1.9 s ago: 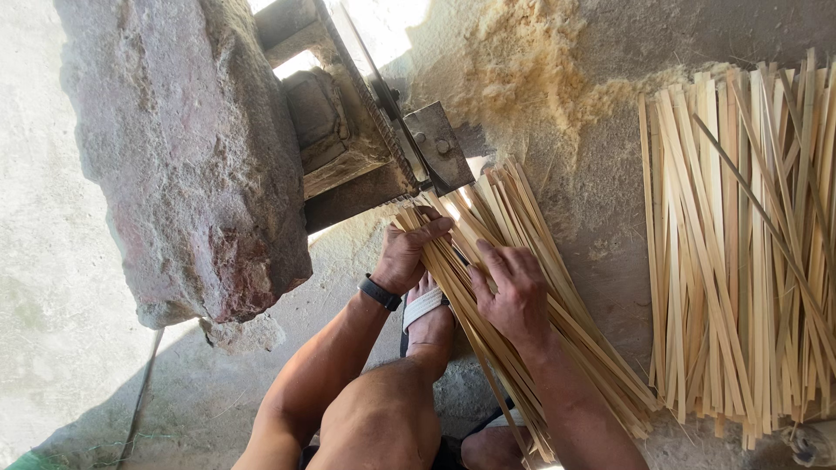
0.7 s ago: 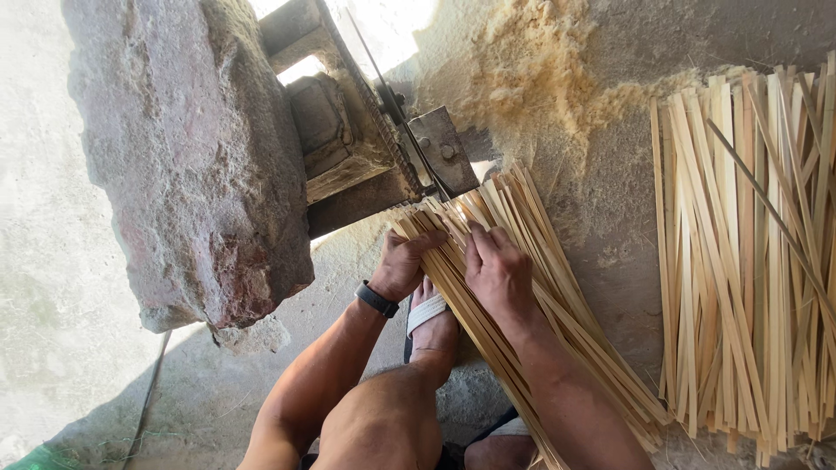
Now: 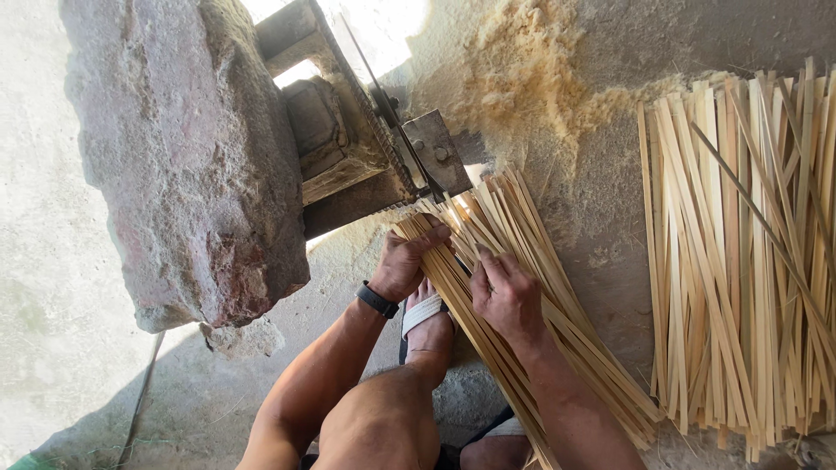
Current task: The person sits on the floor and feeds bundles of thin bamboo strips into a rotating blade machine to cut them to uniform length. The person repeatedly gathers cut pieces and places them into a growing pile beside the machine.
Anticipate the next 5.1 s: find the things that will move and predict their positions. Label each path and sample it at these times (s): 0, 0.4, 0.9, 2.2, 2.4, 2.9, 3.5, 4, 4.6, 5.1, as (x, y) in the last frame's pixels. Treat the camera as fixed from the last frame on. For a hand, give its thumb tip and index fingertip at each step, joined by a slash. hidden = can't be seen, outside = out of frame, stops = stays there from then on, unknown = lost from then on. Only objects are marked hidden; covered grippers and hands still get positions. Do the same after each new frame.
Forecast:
thin bamboo strip: (512, 311) (512, 299) (532, 310) hidden hidden hidden hidden hidden hidden hidden
thin bamboo strip: hidden hidden hidden hidden (516, 310) (501, 295) (518, 305) (535, 313) hidden hidden
right hand: (477, 262)/(479, 240) (473, 244)/(476, 234) (476, 262)/(486, 240) (481, 275)/(489, 257) (477, 268)/(482, 262) (452, 222)/(457, 215) (472, 247)/(475, 235) (482, 273)/(492, 250) (452, 229)/(455, 222) (475, 263)/(482, 254)

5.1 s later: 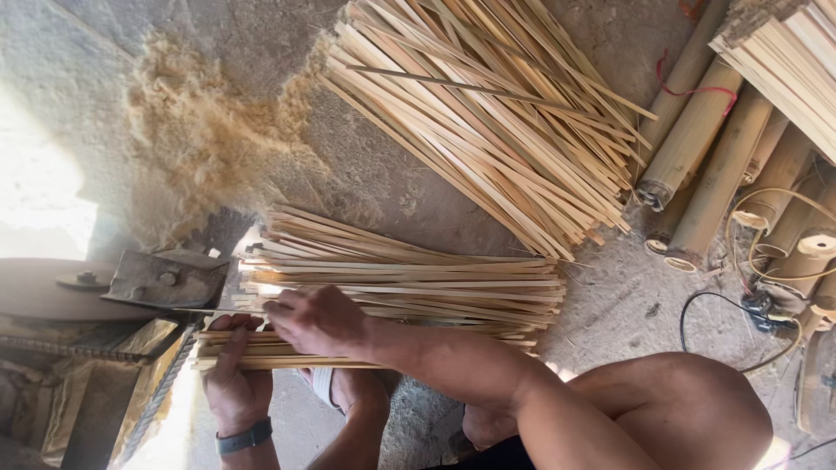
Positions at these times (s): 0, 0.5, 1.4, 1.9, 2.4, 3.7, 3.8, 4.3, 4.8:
bundle of thin bamboo strips: (327, 355) (324, 349) (330, 376) (323, 376) (317, 379) stops
thin bamboo strip: hidden hidden (352, 346) (330, 337) hidden hidden hidden hidden hidden
thin bamboo strip: hidden hidden hidden hidden (328, 360) (311, 335) (329, 329) hidden hidden
thin bamboo strip: hidden hidden hidden hidden hidden hidden hidden (340, 337) (322, 336)
left hand: (240, 336)/(228, 318) (243, 330)/(230, 312) (228, 341)/(226, 328) (221, 340)/(221, 328) (219, 341)/(219, 332) (224, 346)/(225, 333) (223, 344)/(226, 333) (216, 346)/(224, 331) (214, 341)/(220, 334)
right hand: (278, 326)/(276, 314) (300, 320)/(296, 289) (286, 339)/(284, 325) (245, 322)/(245, 313) (270, 347)/(261, 328) (229, 327)/(225, 314) (250, 323)/(246, 311) (282, 331)/(275, 312) (239, 329)/(246, 320)

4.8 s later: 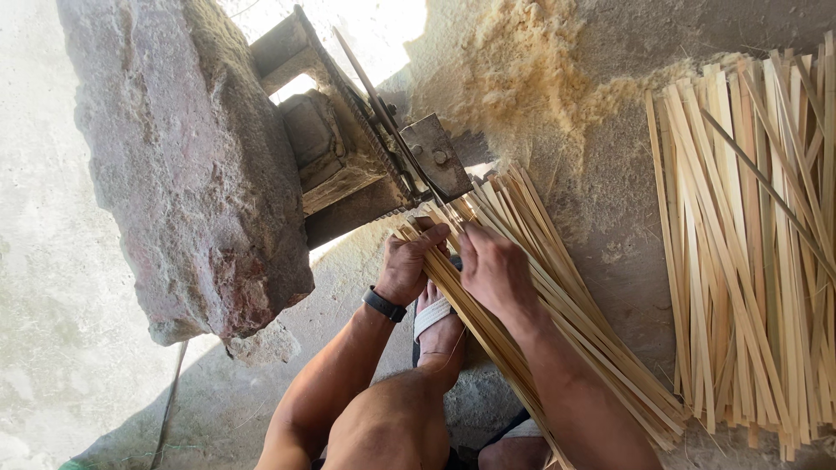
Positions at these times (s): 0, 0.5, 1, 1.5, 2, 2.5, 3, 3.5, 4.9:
thin bamboo strip: hidden hidden (511, 315) (504, 295) (516, 302) hidden hidden hidden hidden
thin bamboo strip: hidden hidden hidden hidden hidden (511, 311) (513, 295) (529, 312) hidden
left hand: (440, 230)/(444, 228) (441, 243)/(442, 226) (442, 237)/(444, 230) (440, 245)/(445, 226) (442, 247)/(449, 221) (443, 241)/(448, 238) (442, 236)/(449, 237) (443, 237)/(445, 229) (435, 233)/(439, 231)
right hand: (461, 238)/(466, 235) (467, 241)/(468, 227) (482, 278)/(486, 261) (457, 232)/(460, 221) (468, 240)/(471, 234) (474, 274)/(478, 257) (469, 241)/(473, 229) (482, 273)/(491, 256) (469, 243)/(470, 226)

